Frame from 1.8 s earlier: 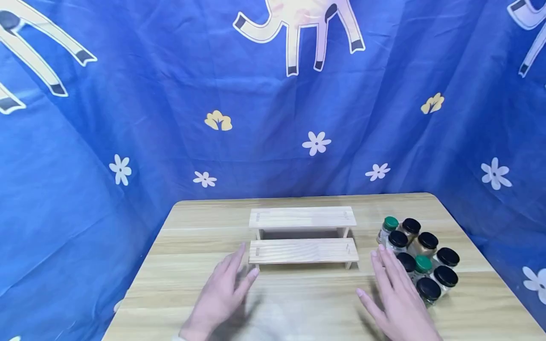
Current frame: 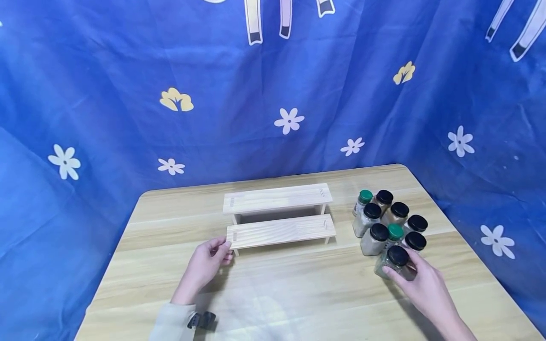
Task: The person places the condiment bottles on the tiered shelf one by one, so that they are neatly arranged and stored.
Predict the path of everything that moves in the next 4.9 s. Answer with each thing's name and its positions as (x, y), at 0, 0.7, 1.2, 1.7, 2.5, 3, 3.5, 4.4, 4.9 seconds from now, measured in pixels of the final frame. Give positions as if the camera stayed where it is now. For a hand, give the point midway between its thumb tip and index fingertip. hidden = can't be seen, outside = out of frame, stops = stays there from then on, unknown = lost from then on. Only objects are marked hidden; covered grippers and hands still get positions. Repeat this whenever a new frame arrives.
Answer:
black-lidded jar of green herbs: (392, 262) (380, 260) (353, 238) (305, 216) (244, 189) (237, 188) stops
right hand: (376, 258) (364, 256) (338, 238) (287, 217) (222, 188) (216, 187) (227, 180) (343, 196) (404, 228)

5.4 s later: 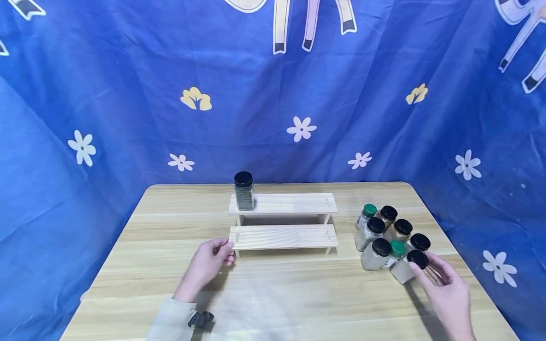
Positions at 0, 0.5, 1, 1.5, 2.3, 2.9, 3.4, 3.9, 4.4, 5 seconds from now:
black-lidded jar of pale beige powder: (409, 267) (408, 267) (415, 263) (424, 241) (344, 194) (291, 188) (274, 192) stops
right hand: (408, 261) (402, 264) (410, 260) (421, 238) (335, 189) (277, 182) (258, 186) (255, 185) (289, 181) (364, 200)

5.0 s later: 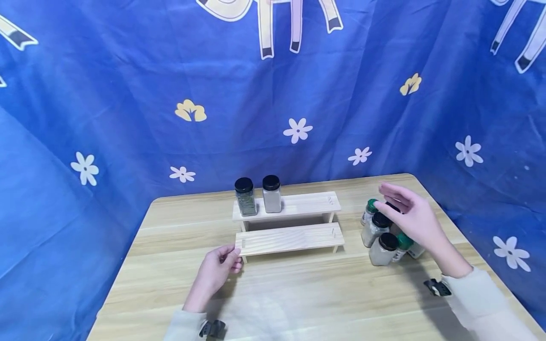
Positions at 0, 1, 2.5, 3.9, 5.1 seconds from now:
black-lidded jar of pale green powder: (417, 250) (423, 240) (433, 200) (303, 192) (294, 193)
right hand: (365, 196) (411, 234) (423, 198) (289, 188) (300, 186)

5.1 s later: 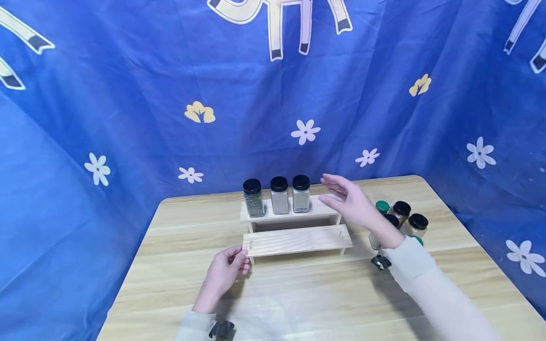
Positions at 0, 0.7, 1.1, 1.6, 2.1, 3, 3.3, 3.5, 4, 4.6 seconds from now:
black-lidded jar of brown powder: (415, 225) (415, 225) (415, 225) (414, 226) (414, 226) (427, 208) (416, 202) (404, 197) (359, 192) (325, 193)
right hand: (308, 187) (388, 189) (404, 209) (401, 224) (400, 224) (418, 203) (407, 195) (394, 189) (346, 184) (310, 185)

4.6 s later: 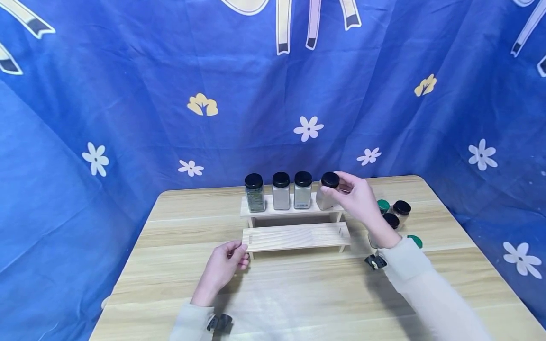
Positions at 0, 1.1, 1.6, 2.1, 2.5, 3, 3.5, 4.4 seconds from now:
small green-capped spice bottle: (415, 242) (415, 242) (415, 242) (412, 247) (411, 248) (425, 228) (413, 201) (346, 188)
right hand: (312, 183) (352, 187) (398, 222) (397, 242) (396, 246) (414, 228) (400, 200) (331, 184)

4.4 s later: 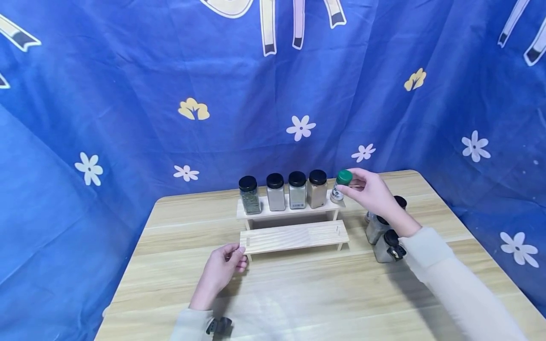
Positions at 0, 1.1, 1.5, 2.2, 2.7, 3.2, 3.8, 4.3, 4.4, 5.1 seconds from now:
black-lidded jar of gray powder: (385, 248) (385, 248) (385, 248) (389, 246) (388, 248) (381, 242) (340, 219) (284, 218) (279, 221) (255, 230)
right hand: (325, 182) (342, 185) (376, 207) (377, 239) (374, 248) (370, 238) (327, 218) (268, 219) (262, 220) (236, 229)

